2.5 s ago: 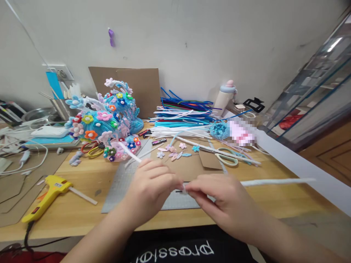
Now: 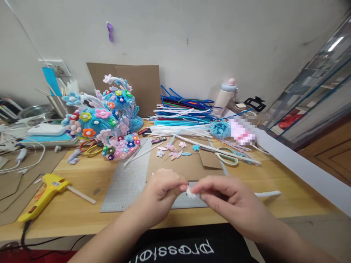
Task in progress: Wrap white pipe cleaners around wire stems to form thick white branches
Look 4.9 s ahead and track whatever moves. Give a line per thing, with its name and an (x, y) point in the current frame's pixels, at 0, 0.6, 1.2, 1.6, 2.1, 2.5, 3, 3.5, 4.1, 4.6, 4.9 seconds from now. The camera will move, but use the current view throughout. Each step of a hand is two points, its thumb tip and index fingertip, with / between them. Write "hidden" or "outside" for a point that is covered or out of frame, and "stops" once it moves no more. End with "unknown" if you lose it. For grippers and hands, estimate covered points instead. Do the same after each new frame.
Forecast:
white pipe-cleaner-wrapped stem: (233, 194) (258, 193) (250, 194) (247, 190) (242, 188) (238, 195) (238, 200) (249, 187) (242, 193) (243, 192) (248, 193)
left hand: (188, 186)/(188, 195) (184, 191)/(185, 197) (191, 195)/(186, 204) (181, 185)/(182, 193) (186, 185)/(187, 191) (185, 199)/(190, 198) (184, 195)/(189, 193) (184, 182)/(183, 195) (183, 195)/(189, 195) (186, 186)/(185, 193) (185, 189)/(183, 195)
right hand: (201, 193)/(190, 195) (200, 191)/(186, 189) (201, 188)/(188, 181) (196, 193)/(185, 193) (195, 195)/(190, 192) (192, 191)/(190, 191) (191, 195)/(189, 207) (195, 191)/(193, 198) (193, 192)/(188, 201) (191, 189)/(190, 197) (196, 191)/(194, 198)

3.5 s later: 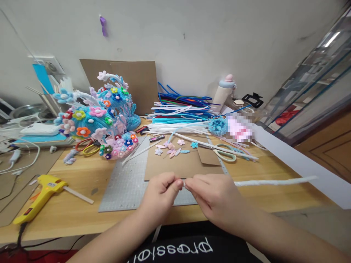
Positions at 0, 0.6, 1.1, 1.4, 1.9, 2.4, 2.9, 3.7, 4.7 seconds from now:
white pipe-cleaner-wrapped stem: (247, 183) (240, 190) (241, 188) (246, 190) (236, 199) (246, 192) (236, 198) (226, 192) (231, 193)
left hand: (182, 180)/(181, 193) (181, 193)/(187, 193) (184, 184)/(183, 191) (183, 187)/(181, 193) (183, 197)/(187, 197) (185, 188)/(185, 195) (184, 195)/(184, 198) (170, 185)/(174, 189) (182, 197)/(187, 205)
right hand: (193, 189)/(191, 196) (191, 190)/(186, 199) (189, 187)/(188, 194) (194, 189)/(192, 196) (189, 195)/(192, 204) (191, 189)/(190, 198) (186, 193)/(189, 200) (186, 182)/(178, 179) (195, 189)/(183, 184)

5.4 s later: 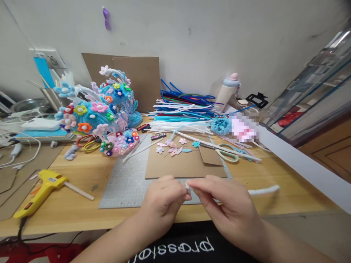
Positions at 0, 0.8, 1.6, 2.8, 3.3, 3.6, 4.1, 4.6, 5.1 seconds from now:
white pipe-cleaner-wrapped stem: (233, 192) (233, 193) (251, 196) (265, 183) (229, 185) (239, 184) (236, 185) (224, 189) (258, 191)
left hand: (187, 192)/(188, 202) (190, 195)/(188, 206) (181, 193)/(184, 195) (184, 186)/(178, 190) (187, 184)/(185, 194) (187, 196)/(183, 205) (184, 187)/(179, 192) (188, 178)/(182, 188) (188, 183)/(185, 193)
right hand: (199, 192)/(187, 187) (197, 191)/(186, 183) (191, 190)/(188, 195) (194, 186)/(186, 187) (199, 190)/(190, 186) (199, 184)/(187, 176) (191, 203)/(187, 211) (190, 200)/(193, 205) (194, 176)/(193, 181)

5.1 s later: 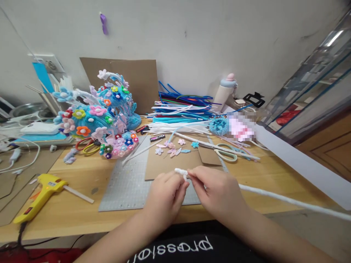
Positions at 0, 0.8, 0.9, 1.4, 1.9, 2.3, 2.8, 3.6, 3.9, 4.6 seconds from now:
white pipe-cleaner-wrapped stem: (255, 190) (245, 192) (257, 193) (244, 181) (229, 184) (226, 193) (212, 197) (246, 177) (234, 166) (183, 121)
left hand: (186, 183)/(183, 193) (185, 181)/(184, 189) (182, 182)/(182, 188) (182, 191)/(179, 197) (184, 190)/(178, 198) (182, 183)/(182, 186) (183, 189)/(176, 183) (181, 201)/(182, 206) (184, 217)/(184, 217) (179, 158)/(175, 163)
right hand: (192, 177)/(191, 182) (192, 179)/(186, 179) (193, 179)/(189, 183) (189, 193)/(192, 200) (191, 198)/(188, 206) (185, 182)/(187, 189) (182, 187)/(191, 190) (202, 206)/(185, 199) (193, 212)/(193, 218) (194, 127)/(192, 122)

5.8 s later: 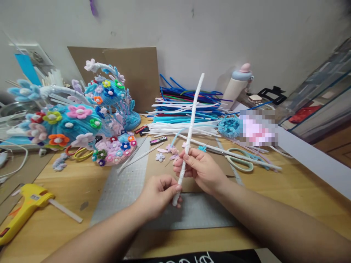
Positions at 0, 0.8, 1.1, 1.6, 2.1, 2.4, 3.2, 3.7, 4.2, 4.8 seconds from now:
white pipe-cleaner-wrapped stem: (189, 140) (204, 160) (196, 195) (204, 205) (198, 207) (203, 197) (294, 62) (282, 74) (291, 125) (247, 144)
white pipe-cleaner-wrapped stem: (226, 153) (226, 153) (226, 153) (225, 151) (222, 166) (216, 197) (282, 57) (275, 68) (309, 132) (247, 161)
left hand: (186, 186)/(180, 194) (176, 172)/(177, 163) (164, 163)/(170, 168) (174, 172)/(176, 180) (178, 178)/(181, 182) (184, 157)/(185, 151) (186, 173)/(188, 167) (194, 187)/(194, 189) (198, 186)/(193, 170) (177, 195)/(176, 198)
right hand: (183, 153)/(181, 156) (209, 166)/(210, 182) (234, 210)/(243, 230) (221, 148)/(220, 151) unknown

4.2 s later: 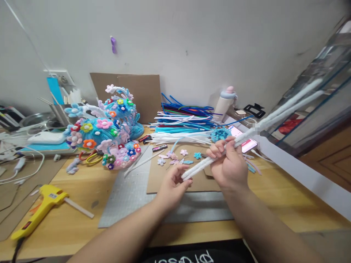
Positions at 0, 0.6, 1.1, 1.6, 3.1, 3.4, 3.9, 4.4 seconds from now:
white pipe-cleaner-wrapped stem: (250, 133) (227, 147) (193, 175) (165, 189) (192, 161) (243, 184) (237, 178) (243, 108)
white pipe-cleaner-wrapped stem: (252, 136) (226, 157) (259, 147) (217, 173) (238, 170) (224, 175) (236, 182) (248, 112)
left hand: (193, 181)/(190, 169) (177, 188)/(176, 192) (133, 207)/(129, 207) (99, 191)/(99, 186) (128, 189)/(129, 183) (163, 189)/(163, 189) (160, 187)/(158, 193) (166, 188)/(166, 185)
right hand: (228, 138)/(229, 140) (224, 146)/(221, 140) (243, 146)/(239, 146) (230, 188)/(225, 193) (233, 162)/(232, 158) (218, 169)/(218, 158) (204, 191)/(203, 174) (201, 157)/(199, 159)

